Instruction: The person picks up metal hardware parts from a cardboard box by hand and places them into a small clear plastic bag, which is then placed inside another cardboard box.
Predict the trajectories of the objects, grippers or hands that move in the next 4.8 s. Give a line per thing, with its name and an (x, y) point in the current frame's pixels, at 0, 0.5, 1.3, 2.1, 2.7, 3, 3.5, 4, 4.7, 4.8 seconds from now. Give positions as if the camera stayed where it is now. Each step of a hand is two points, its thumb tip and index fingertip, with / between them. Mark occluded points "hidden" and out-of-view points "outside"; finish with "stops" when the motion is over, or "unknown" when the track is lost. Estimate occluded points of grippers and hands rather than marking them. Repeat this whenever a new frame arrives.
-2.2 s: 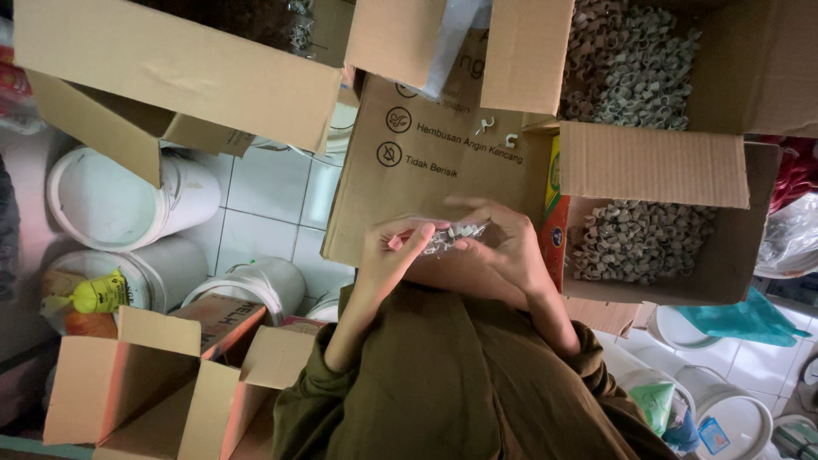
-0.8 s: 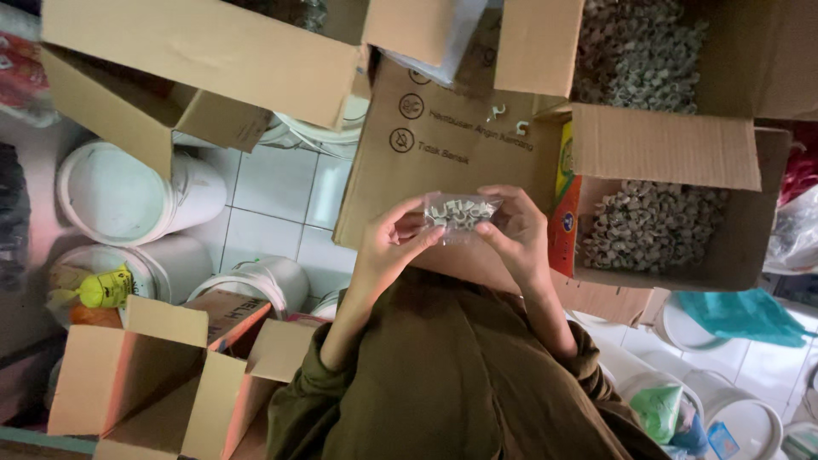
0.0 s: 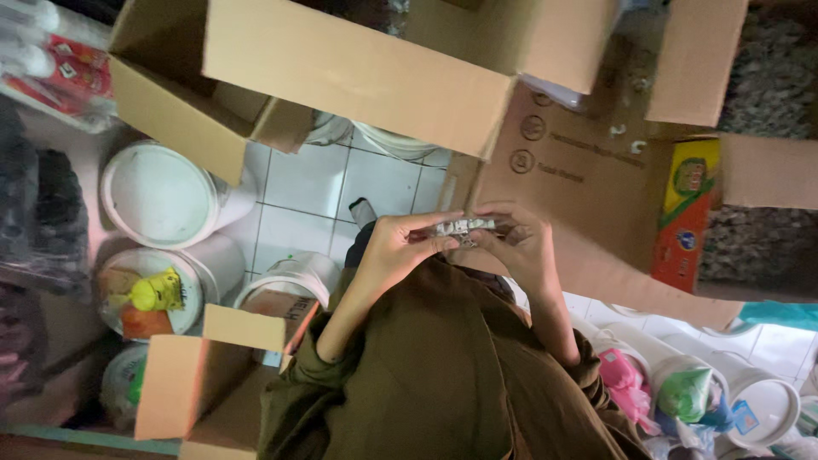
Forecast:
small clear bag filled with clips: (463, 229) (413, 172) (310, 38) hidden hidden hidden (419, 33) stops
left hand: (452, 243)/(458, 214) (384, 181)/(393, 147) (248, 11)/outside (386, 12)/(389, 17) (389, 37)/(391, 33) (390, 50)/(392, 48) (445, 19)/(446, 23) outside outside outside
right hand: (475, 235)/(479, 210) (425, 182)/(434, 154) (331, 48)/(341, 21) (398, 15)/(398, 8) (403, 16)/(402, 13) (398, 14)/(397, 12) outside outside (431, 141)/(431, 141) (430, 139)/(431, 139)

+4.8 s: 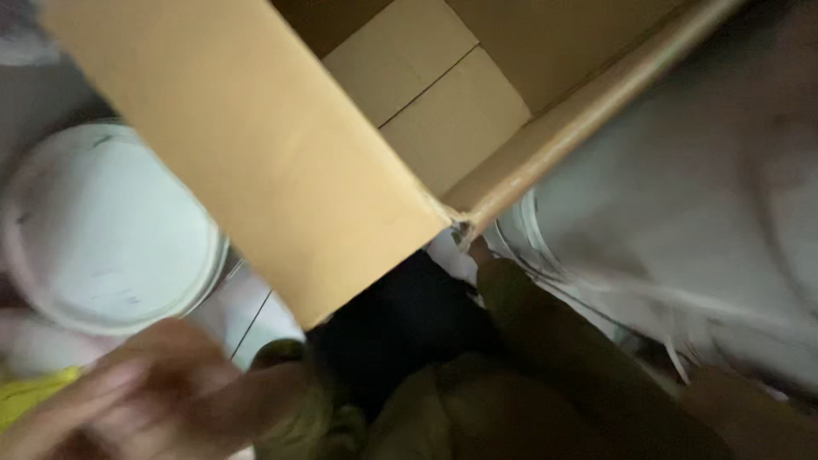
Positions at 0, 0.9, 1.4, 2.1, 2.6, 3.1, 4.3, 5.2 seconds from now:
stack of clear plastic bags: (587, 157) (587, 157) (587, 157) (587, 157) (587, 157) (587, 157) (618, 148) (673, 212)
small white cable clip: hidden hidden (578, 269) (621, 300) (726, 274) (741, 278) (696, 255) (696, 255)
left hand: (199, 318)/(180, 289) (334, 437)/(330, 411) (520, 316)/(517, 299) (617, 308)/(615, 295) (632, 293)/(624, 266) (623, 259)/(640, 224) (594, 205)/(610, 169) (595, 239)/(587, 208)
right hand: (448, 226)/(447, 223) (459, 275)/(459, 270) (576, 264)/(578, 260) (608, 297)/(605, 285) (715, 275)/(733, 267) (732, 282)/(736, 268) (764, 189)/(779, 154) (746, 147)/(733, 145)

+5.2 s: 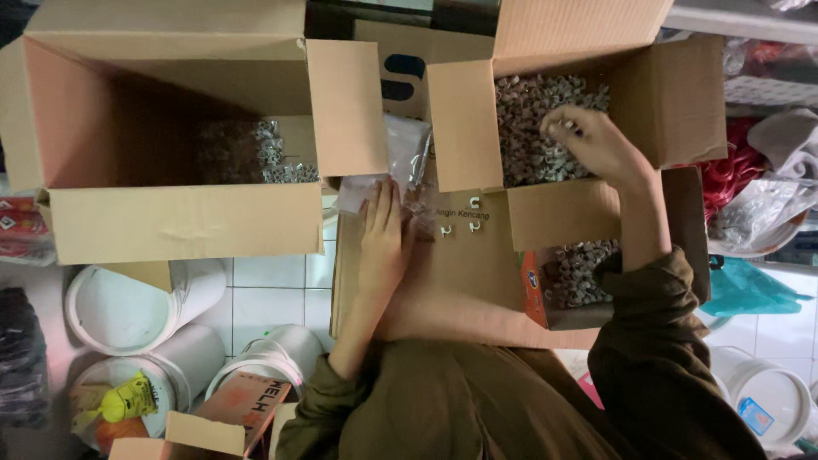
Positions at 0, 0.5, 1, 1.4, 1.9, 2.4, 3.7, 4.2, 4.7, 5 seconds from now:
stack of clear plastic bags: (394, 162) (394, 184) (386, 171) stops
handful of white cable clips: (566, 126) (486, 274) (470, 226) (453, 212) (467, 222) (467, 222) (467, 226) (465, 230) stops
left hand: (414, 220)/(394, 185) (408, 243)/(398, 203) (408, 244)/(398, 207) (406, 221)/(400, 179) (473, 258)/(449, 191) (475, 270)/(449, 191) (456, 244)/(427, 184) (422, 252)/(426, 202) (418, 260)/(429, 215) (426, 265)/(434, 221)
right hand: (549, 130)/(544, 130) (497, 261)/(495, 260) (466, 224)/(458, 214) (456, 240)/(459, 209) (578, 201)/(576, 185) (509, 177)/(483, 150) (462, 249)/(470, 222) (460, 287)/(497, 233) (458, 289)/(502, 238) (441, 273)/(485, 225)

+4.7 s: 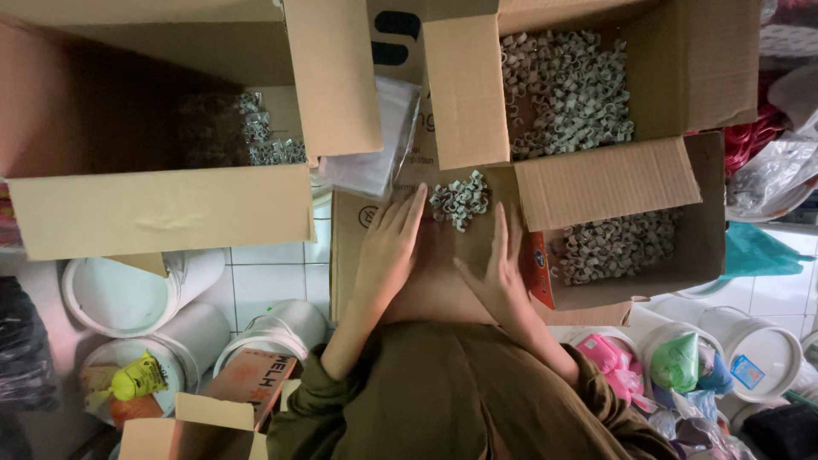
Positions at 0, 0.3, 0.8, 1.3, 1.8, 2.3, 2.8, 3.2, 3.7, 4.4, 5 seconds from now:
small clear plastic bag: (403, 192) (399, 200) (379, 236) (380, 232) (400, 238) (410, 268) (405, 282) (392, 254) (392, 271) (390, 265) (390, 288)
handful of white cable clips: (460, 199) (457, 199) (449, 189) (455, 180) (451, 173) stops
left hand: (411, 233)/(421, 185) (420, 239)/(427, 191) (419, 299)/(406, 254) (426, 257)/(389, 214) (408, 261)/(404, 229) (403, 273)/(402, 236) (407, 290)/(398, 229) (387, 262)/(390, 242) (407, 283)/(390, 276) (391, 274)/(388, 261) (394, 295)/(400, 264)
right hand: (454, 262)/(500, 207) (436, 246)/(482, 194) (429, 203)/(440, 163) (451, 214)/(462, 172) (460, 220)/(457, 193) (423, 284)/(415, 259) (426, 282)/(421, 251) (415, 279)/(415, 273) (412, 277)/(408, 243) (425, 264)/(417, 250) (419, 297)/(413, 280)

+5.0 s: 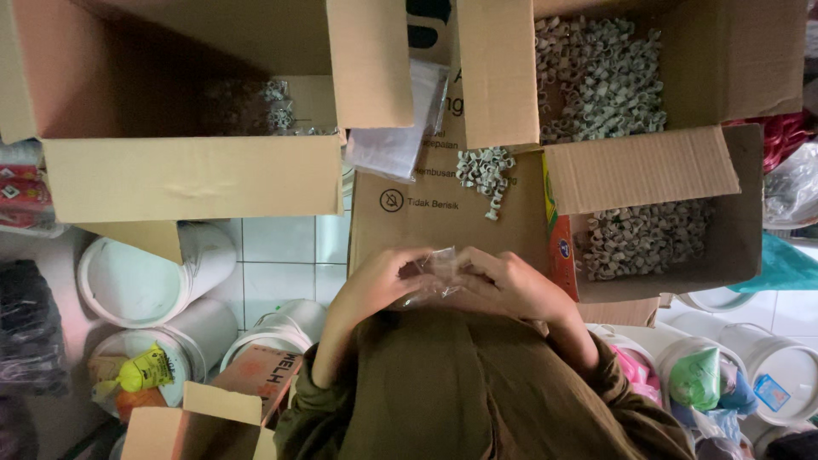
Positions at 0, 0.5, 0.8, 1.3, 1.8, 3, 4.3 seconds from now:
small clear plastic bag: (432, 275) (447, 251) (446, 258) (444, 267) (439, 266) (434, 258) (429, 266)
left hand: (436, 282)/(441, 252) (454, 279)/(447, 208) (447, 288)/(449, 227) (443, 285)/(449, 243) (441, 281)/(440, 246) (445, 272)/(429, 230) (444, 268)/(421, 238)
right hand: (461, 284)/(455, 268) (451, 271)/(452, 243) (449, 309)/(435, 278) (450, 313)/(428, 281) (453, 311)/(437, 258) (483, 238)/(490, 217) (476, 214)/(487, 196)

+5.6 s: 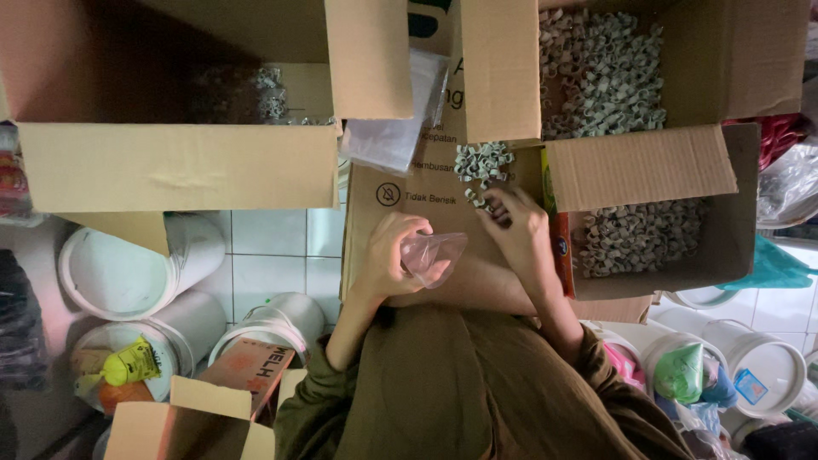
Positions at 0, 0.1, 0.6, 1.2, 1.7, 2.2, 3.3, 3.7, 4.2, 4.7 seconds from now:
small white cable clip: (481, 203) (482, 206) (501, 252) hidden hidden hidden hidden hidden hidden hidden
small white cable clip: (469, 194) (469, 194) (469, 194) (469, 194) (469, 194) (482, 188) (503, 231) (446, 260) hidden hidden
right hand: (483, 212)/(487, 194) (484, 215)/(487, 197) (501, 254)/(502, 233) (465, 243)/(471, 230) (466, 206)/(474, 186) (478, 198)/(487, 180) (502, 234)/(503, 225) (454, 271)/(455, 254) (473, 200)/(480, 175) (471, 214)/(479, 201)

